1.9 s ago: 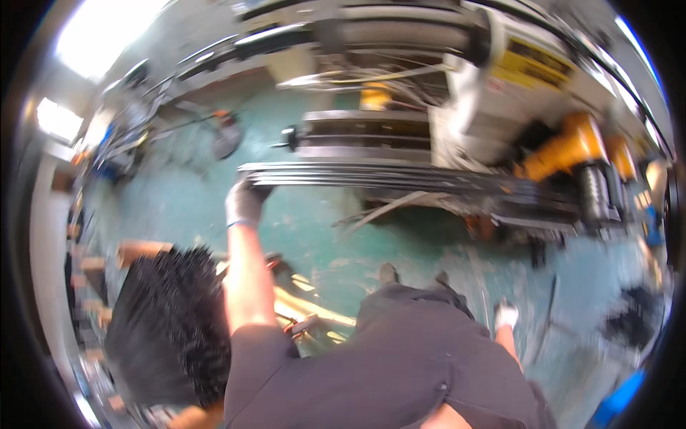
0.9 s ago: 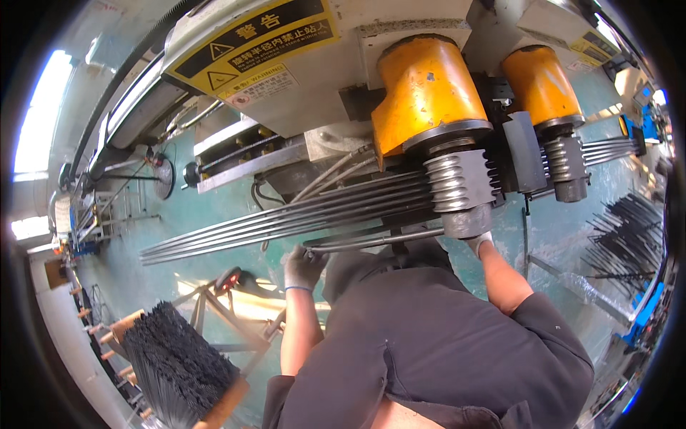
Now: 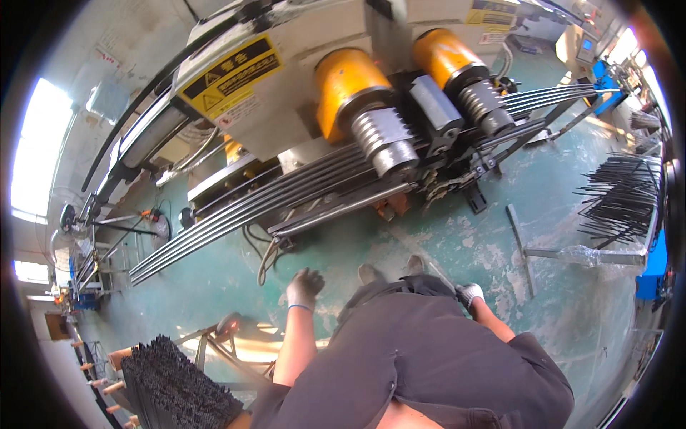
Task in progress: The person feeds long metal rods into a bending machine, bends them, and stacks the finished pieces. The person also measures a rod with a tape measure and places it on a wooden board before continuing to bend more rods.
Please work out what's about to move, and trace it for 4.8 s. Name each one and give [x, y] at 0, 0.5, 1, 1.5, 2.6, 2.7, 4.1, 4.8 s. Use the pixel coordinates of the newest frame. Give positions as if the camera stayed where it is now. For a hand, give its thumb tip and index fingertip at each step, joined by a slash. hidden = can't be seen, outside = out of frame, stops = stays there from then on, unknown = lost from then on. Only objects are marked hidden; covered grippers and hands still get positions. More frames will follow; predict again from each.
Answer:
bundle of black metal rods: [343, 169] [343, 169] [410, 144] [423, 146] [442, 139] [441, 140] [430, 137] [432, 149]
left hand: [305, 285]/[307, 276] [245, 237]/[260, 218] [113, 198]/[133, 176] outside outside outside outside outside
right hand: [455, 286]/[457, 293] [451, 197]/[447, 194] [442, 119]/[431, 117] [432, 111]/[433, 105] [437, 109]/[437, 99] [437, 109]/[437, 100] [421, 117]/[419, 111] [412, 131]/[407, 121]

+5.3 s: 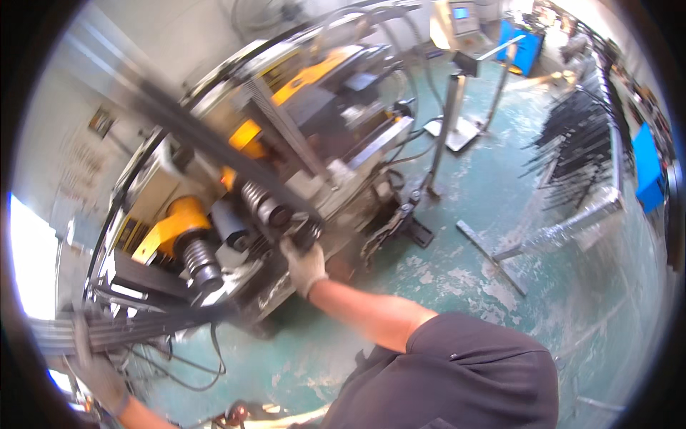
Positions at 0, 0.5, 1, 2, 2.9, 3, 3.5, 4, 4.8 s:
bundle of black metal rods: [273, 270] [572, 265] [625, 210] hidden hidden hidden hidden hidden hidden
left hand: [83, 321]/[82, 304] [326, 363]/[335, 357] [459, 318]/[458, 309] [369, 424]/[365, 419] outside outside outside outside outside
right hand: [288, 238]/[288, 234] [564, 255]/[565, 252] [627, 203]/[629, 202] [460, 299]/[460, 294] outside outside outside outside [193, 423]/[185, 420]

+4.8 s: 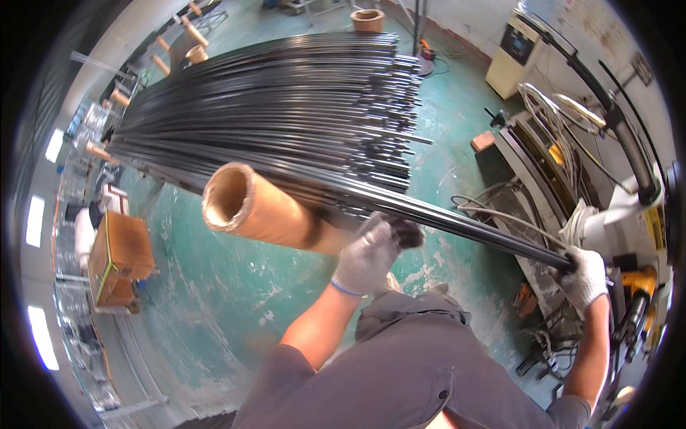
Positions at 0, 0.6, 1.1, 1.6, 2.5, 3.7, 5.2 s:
bundle of black metal rods: [343, 188] [447, 287] [551, 294] [588, 291] [598, 290] [619, 296] [607, 207]
left hand: [382, 224]/[406, 211] [468, 244]/[478, 228] [605, 274]/[606, 266] [593, 195]/[593, 195] [596, 222]/[595, 228] [594, 216]/[594, 218] [516, 104]/[512, 97]
right hand: [560, 269]/[570, 265] [579, 361]/[581, 366] [582, 369]/[584, 365] [606, 358]/[610, 354] [615, 336]/[616, 332] [585, 356]/[581, 352] [527, 349]/[523, 349]

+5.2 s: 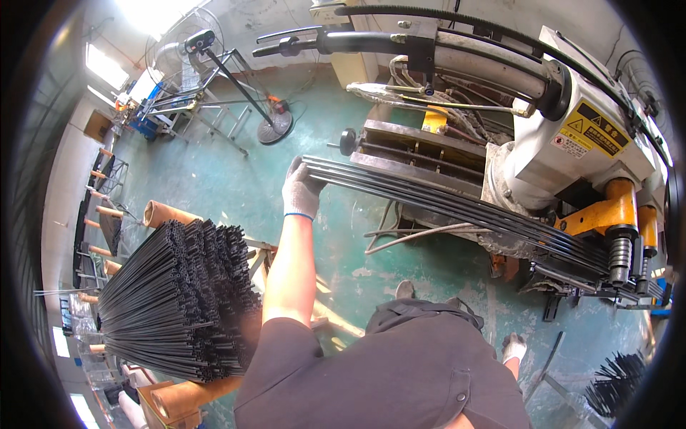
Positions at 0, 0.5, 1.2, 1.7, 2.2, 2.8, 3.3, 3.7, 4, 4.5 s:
bundle of black metal rods: [472, 211] [507, 224] [577, 252] [577, 252] [577, 252] [608, 262] [615, 268] [626, 283] [623, 278] [624, 277]
left hand: [304, 166]/[302, 156] [300, 170]/[304, 157] [372, 234]/[382, 235] [459, 259]/[459, 255] [442, 259]/[440, 258] [475, 206]/[489, 197] [567, 101]/[547, 94] unknown
right hand: [514, 334]/[510, 335] [507, 349]/[502, 351] [519, 323]/[517, 326] [542, 304]/[540, 304] [510, 360]/[507, 364] [611, 283]/[608, 279] [619, 262]/[614, 256] [632, 259]/[628, 255] [626, 255]/[627, 250] [625, 255]/[626, 249]

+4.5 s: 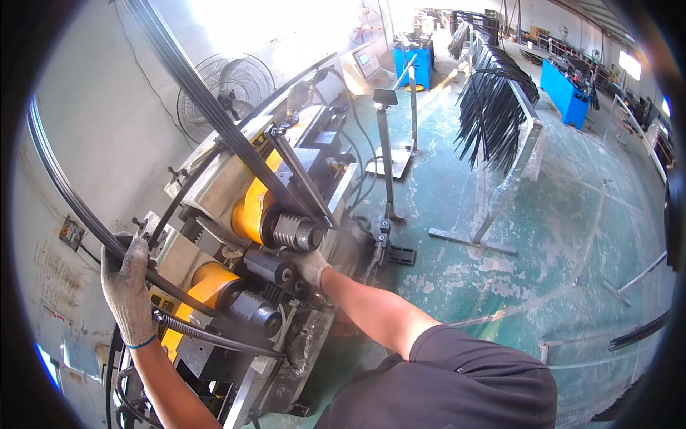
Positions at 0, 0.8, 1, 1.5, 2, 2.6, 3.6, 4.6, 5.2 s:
bundle of black metal rods: [281, 292] [279, 290] [279, 288] [278, 289] [283, 288] [291, 289] [540, 173] hidden hidden
left hand: [137, 241]/[135, 243] [117, 227]/[113, 225] [108, 211]/[110, 214] [95, 236]/[98, 233] [110, 256]/[114, 257] [109, 262]/[117, 269] [402, 352]/[407, 347] [478, 300]/[471, 303] outside
right hand: [283, 257]/[282, 246] [281, 256]/[280, 247] [285, 252]/[284, 246] [291, 260]/[290, 257] [293, 265]/[292, 261] [297, 266]/[289, 264] [531, 169]/[531, 168] [521, 136]/[518, 131] [414, 294]/[408, 290]

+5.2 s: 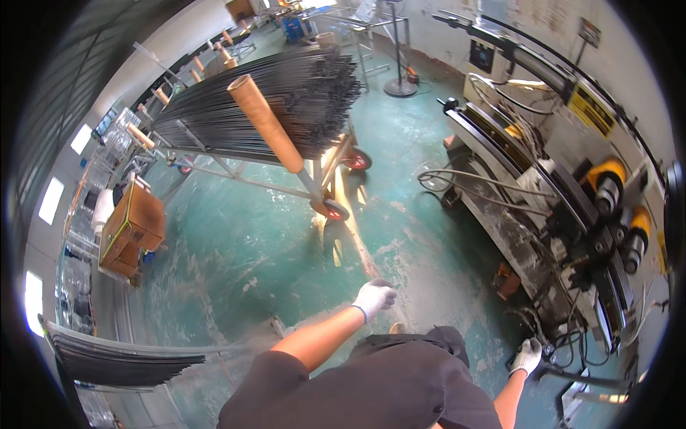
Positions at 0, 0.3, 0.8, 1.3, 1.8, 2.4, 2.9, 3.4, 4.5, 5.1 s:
bundle of black metal rods: hidden hidden hidden hidden [263, 89] [265, 87] [307, 136] [331, 115] [533, 174] [565, 193]
left hand: [394, 292]/[394, 288] [366, 263]/[367, 262] [323, 215]/[323, 215] [289, 181]/[292, 182] [297, 188]/[299, 189] [308, 168]/[311, 169] [321, 131]/[332, 130] [332, 101]/[342, 102] [479, 83]/[488, 84] [493, 111]/[496, 116]
right hand: [524, 342]/[528, 339] [481, 239]/[485, 233] [295, 107]/[299, 92] [275, 107]/[279, 104] [276, 94]/[282, 97] [308, 88]/[318, 86] [441, 136]/[445, 126] [454, 154]/[459, 151] [578, 282]/[578, 278] [612, 262]/[608, 259]

